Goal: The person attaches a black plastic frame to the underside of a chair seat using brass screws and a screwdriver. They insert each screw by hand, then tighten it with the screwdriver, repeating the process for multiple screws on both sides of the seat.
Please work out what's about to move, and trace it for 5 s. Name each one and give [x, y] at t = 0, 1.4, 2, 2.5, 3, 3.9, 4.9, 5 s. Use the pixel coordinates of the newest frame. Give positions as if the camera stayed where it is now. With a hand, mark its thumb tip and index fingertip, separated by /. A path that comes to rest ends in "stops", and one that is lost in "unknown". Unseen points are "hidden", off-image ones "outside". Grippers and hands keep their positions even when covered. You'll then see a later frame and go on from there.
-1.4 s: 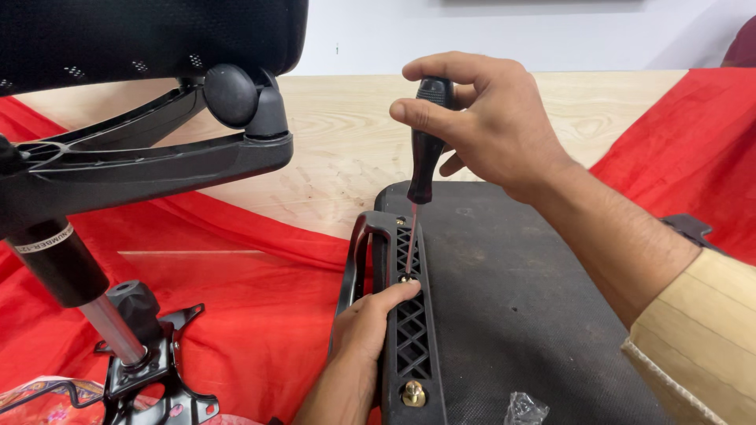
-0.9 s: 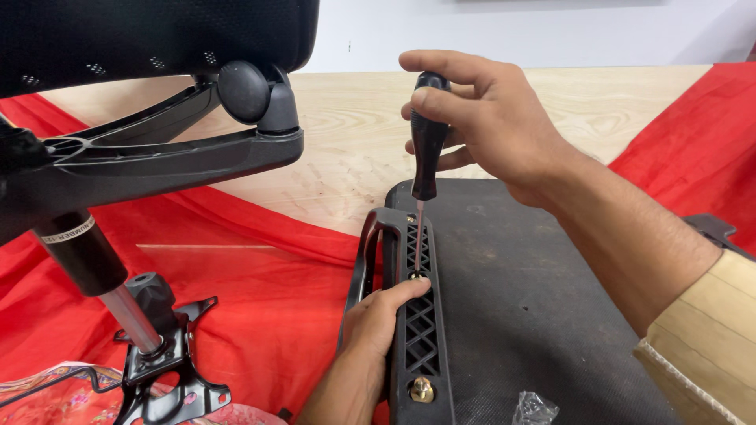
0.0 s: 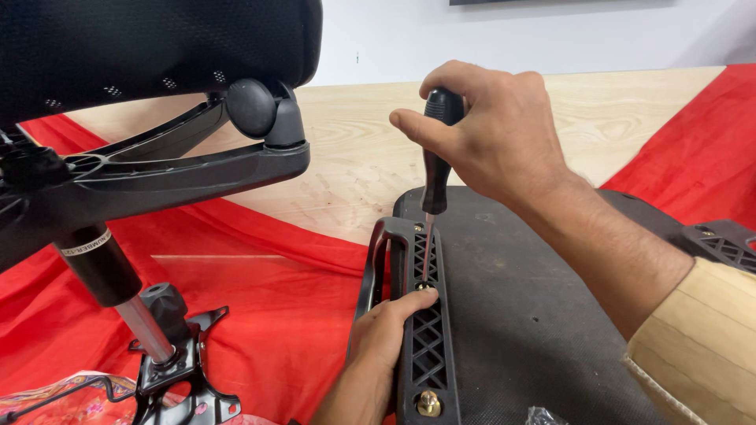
right hand: [404, 121]/[435, 99] [441, 114]/[416, 79] [411, 137]/[429, 99] [413, 118]/[401, 85] [413, 113]/[396, 80] [407, 142]/[409, 85] [411, 105]/[406, 73] [419, 123]/[402, 70]

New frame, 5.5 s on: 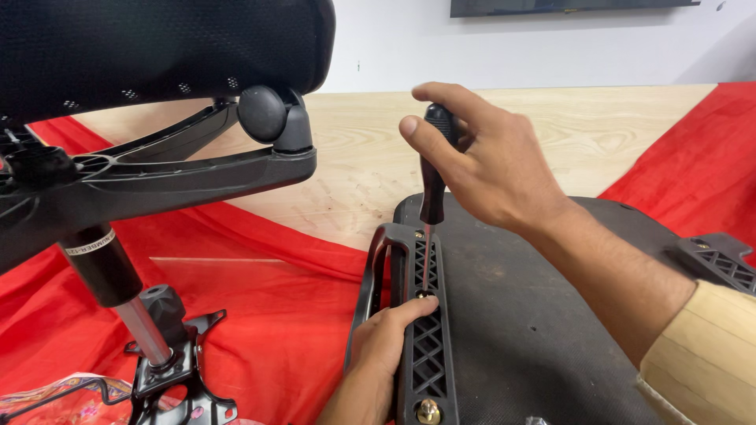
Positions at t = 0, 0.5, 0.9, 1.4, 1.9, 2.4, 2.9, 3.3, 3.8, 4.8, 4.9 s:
right hand: [412, 131]/[426, 102] [401, 147]/[433, 120] [414, 139]/[409, 98] [425, 119]/[415, 75] [426, 122]/[440, 124] [402, 151]/[424, 115] [407, 154]/[416, 107] [422, 120]/[412, 92] [426, 124]/[424, 108] [429, 132]/[420, 95] [417, 141]/[429, 100]

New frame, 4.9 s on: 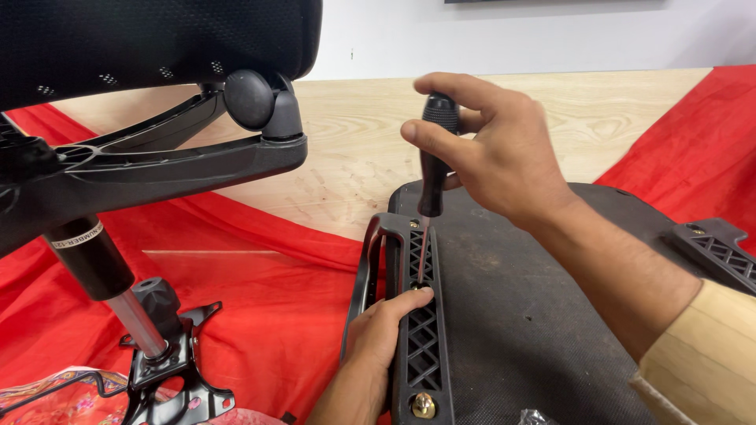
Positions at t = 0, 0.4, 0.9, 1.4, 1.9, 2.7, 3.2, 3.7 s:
left hand: [426, 293]/[423, 305] [426, 295]/[423, 305] [427, 296]/[423, 309] [426, 297]/[423, 309] [424, 296]/[423, 308] [423, 299]/[421, 313] [425, 315]/[409, 302] [431, 350]/[387, 322]
right hand: [412, 130]/[425, 85] [428, 117]/[403, 76] [405, 132]/[425, 91] [417, 137]/[419, 90] [428, 118]/[433, 89] [410, 135]/[436, 96] [425, 156]/[421, 89] [412, 171]/[421, 90]

